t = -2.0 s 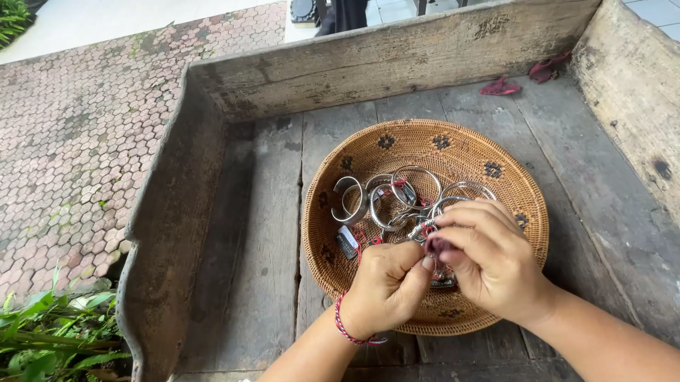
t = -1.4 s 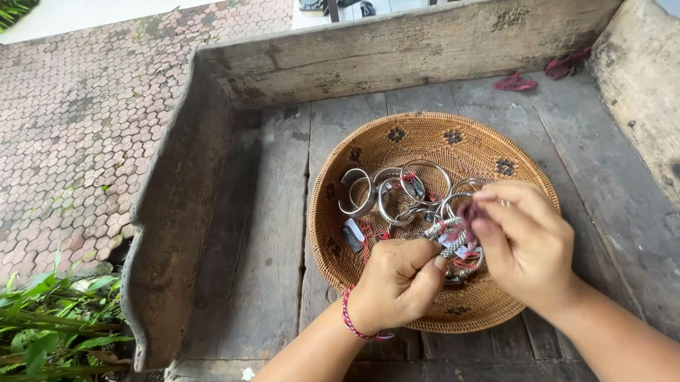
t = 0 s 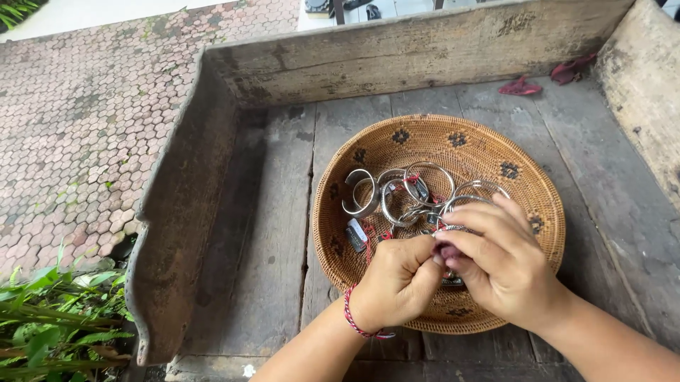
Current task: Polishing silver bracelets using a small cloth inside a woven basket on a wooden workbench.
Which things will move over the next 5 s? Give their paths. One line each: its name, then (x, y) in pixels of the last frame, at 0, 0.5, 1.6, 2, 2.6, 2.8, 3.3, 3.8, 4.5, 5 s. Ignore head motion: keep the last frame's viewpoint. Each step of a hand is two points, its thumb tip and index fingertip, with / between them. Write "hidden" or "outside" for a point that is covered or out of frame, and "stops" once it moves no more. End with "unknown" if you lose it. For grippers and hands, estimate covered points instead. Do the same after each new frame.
small maroon polishing cloth: (448, 251) (451, 244) (460, 216) (481, 212) (461, 228) (495, 201) (600, 167) (445, 228) (458, 232) (482, 209)
braided silver bracelet with tag: (445, 236) (441, 242) (443, 231) (424, 200) (450, 278) (441, 253) (451, 256) (445, 266) (454, 273) (467, 279)
left hand: (438, 255)/(425, 276) (438, 257)/(415, 279) (428, 235)/(436, 248) (387, 217)/(397, 218) (442, 239)/(429, 266) (395, 208)/(400, 233) (398, 212)/(403, 236) (424, 225)/(426, 254) (443, 247)/(438, 214) (428, 235)/(422, 267)
right hand: (451, 261)/(443, 238) (456, 255)/(447, 232) (467, 225)/(472, 217) (489, 209)/(462, 201) (459, 230)/(449, 228) (503, 197)/(488, 200) (643, 151)/(615, 136) (447, 239)/(450, 222) (455, 243)/(462, 243) (496, 220)/(475, 191)

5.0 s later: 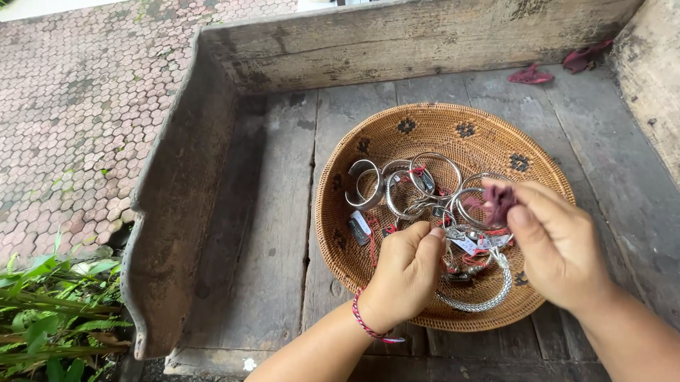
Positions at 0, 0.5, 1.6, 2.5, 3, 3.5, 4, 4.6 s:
small maroon polishing cloth: (497, 204) (455, 237) (452, 228) (450, 229) (471, 218) (452, 228) (454, 225) (464, 223)
braided silver bracelet with tag: (478, 276) (467, 288) (459, 279) (453, 274) (460, 270) (462, 277) (459, 280) (467, 275)
left hand: (437, 230)/(431, 262) (443, 234)/(439, 265) (442, 231)/(431, 260) (435, 225)/(427, 256) (429, 224)/(420, 256) (437, 226)/(430, 258) (442, 229)/(433, 261) (454, 240)/(439, 265)
right hand: (513, 216)/(489, 185) (461, 247)/(461, 244) (457, 241)/(452, 225) (451, 239)/(449, 217) (479, 221)/(480, 215) (458, 243)/(470, 246) (453, 237)/(464, 235) (468, 234)/(496, 254)

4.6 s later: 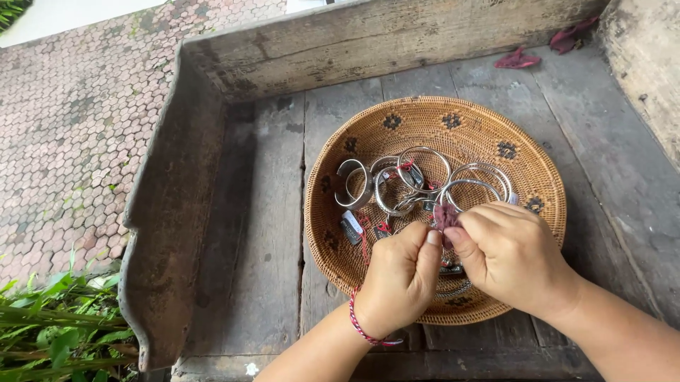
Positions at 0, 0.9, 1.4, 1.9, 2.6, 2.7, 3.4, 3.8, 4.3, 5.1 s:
small maroon polishing cloth: (445, 218) (453, 231) (458, 235) (451, 223) (458, 227) (461, 222) (479, 201) (471, 191) (437, 232) (453, 209)
braided silver bracelet with tag: (450, 270) (449, 255) (450, 256) (445, 246) (452, 248) (453, 246) (461, 255) (463, 265) (447, 271) (442, 255)
left hand: (435, 235)/(423, 261) (439, 243)/(450, 232) (439, 242)/(448, 234) (431, 239)/(437, 237) (434, 247)/(443, 248) (431, 244)/(445, 248) (434, 236)/(433, 252) (431, 233)/(417, 263) (429, 227)/(421, 258) (410, 216)/(408, 250)
right hand: (449, 229)/(479, 246) (458, 238)/(463, 234) (461, 245)/(457, 232) (457, 236)/(454, 228) (473, 241)/(456, 232) (473, 236)/(458, 231) (487, 218)/(467, 194) (481, 197)/(489, 210) (442, 235)/(454, 240) (452, 220)/(475, 234)

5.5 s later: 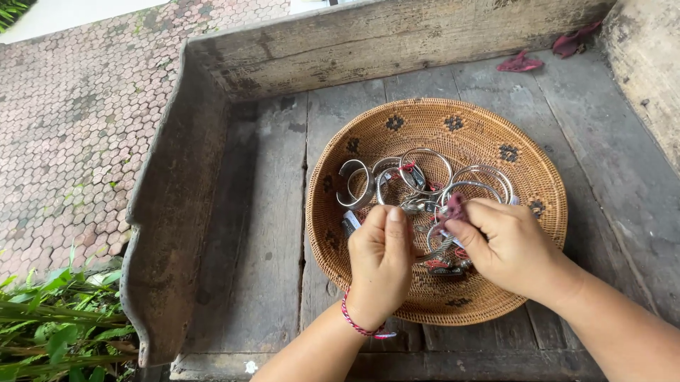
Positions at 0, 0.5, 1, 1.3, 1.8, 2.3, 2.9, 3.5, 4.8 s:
small maroon polishing cloth: (453, 210) (453, 225) (433, 234) (471, 184) (457, 198) (443, 213) (456, 214) (482, 204) (449, 220)
braided silver bracelet with tag: (433, 229) (451, 265) (444, 273) (448, 262) (451, 264) (448, 266) (454, 257) (458, 246) (454, 267)
left hand: (396, 212)/(405, 242) (441, 239)/(433, 257) (427, 225)/(425, 255) (423, 221)/(420, 256) (429, 225)/(427, 257) (433, 228)/(420, 260) (442, 242)/(433, 260) (458, 261)/(447, 260) (439, 238)/(419, 265)
right hand: (450, 225)/(462, 230) (453, 242)/(464, 237) (438, 228)/(438, 222) (478, 193)/(477, 186) (466, 204)/(473, 203) (448, 225)/(473, 236) (467, 221)/(486, 245) (499, 205)/(483, 204) (455, 237)/(451, 217)

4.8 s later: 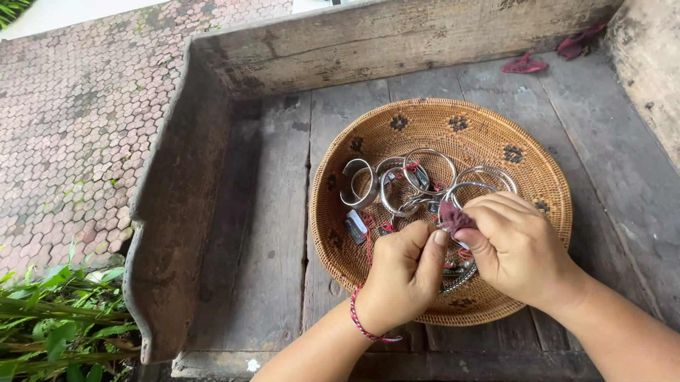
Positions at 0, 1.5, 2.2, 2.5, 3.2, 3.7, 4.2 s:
small maroon polishing cloth: (454, 219) (499, 188) (505, 188) (454, 223) (463, 217) (466, 218) (490, 206)
braided silver bracelet with tag: (458, 265) (460, 240) (448, 239) (449, 245) (457, 247) (440, 235) (463, 242)
left hand: (443, 236)/(423, 263) (444, 235)/(444, 252) (425, 225)/(424, 255) (440, 238)/(422, 264) (447, 257)/(432, 275) (414, 245)/(421, 265) (442, 238)/(435, 270)
right hand: (460, 235)/(455, 215) (507, 201)/(496, 170) (518, 194)/(500, 175) (462, 226)/(460, 218) (475, 216)/(473, 233) (474, 226)/(446, 216) (499, 213)/(471, 204)

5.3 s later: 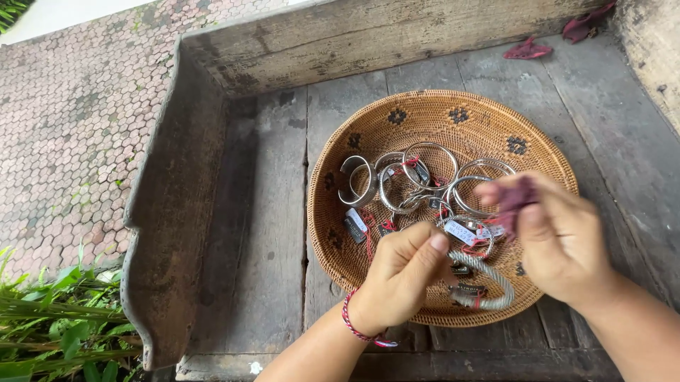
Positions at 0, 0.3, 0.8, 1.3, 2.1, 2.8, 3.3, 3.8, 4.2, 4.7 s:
small maroon polishing cloth: (515, 202) (452, 236) (456, 230) (480, 206) (451, 237) (512, 210) (473, 217) (480, 208) (452, 224) (481, 197)
braided silver bracelet with tag: (478, 278) (452, 254) (446, 238) (443, 232) (445, 247) (453, 230) (450, 245) (455, 235) (446, 243) (456, 237)
left hand: (444, 238)/(443, 267) (439, 233)/(441, 262) (434, 229)/(434, 262) (417, 233)/(431, 242) (445, 248)/(424, 280) (415, 236)/(415, 275) (423, 244)/(407, 283) (444, 239)/(439, 264) (435, 231)/(425, 262) (439, 238)/(426, 269)
right hand: (526, 212)/(491, 193) (457, 234)/(448, 212) (460, 231)/(451, 208) (475, 211)/(477, 201) (457, 255)/(442, 228) (520, 233)/(499, 182) (483, 228)/(461, 231) (486, 213)/(456, 215) (458, 235)/(451, 208) (493, 197)/(466, 191)

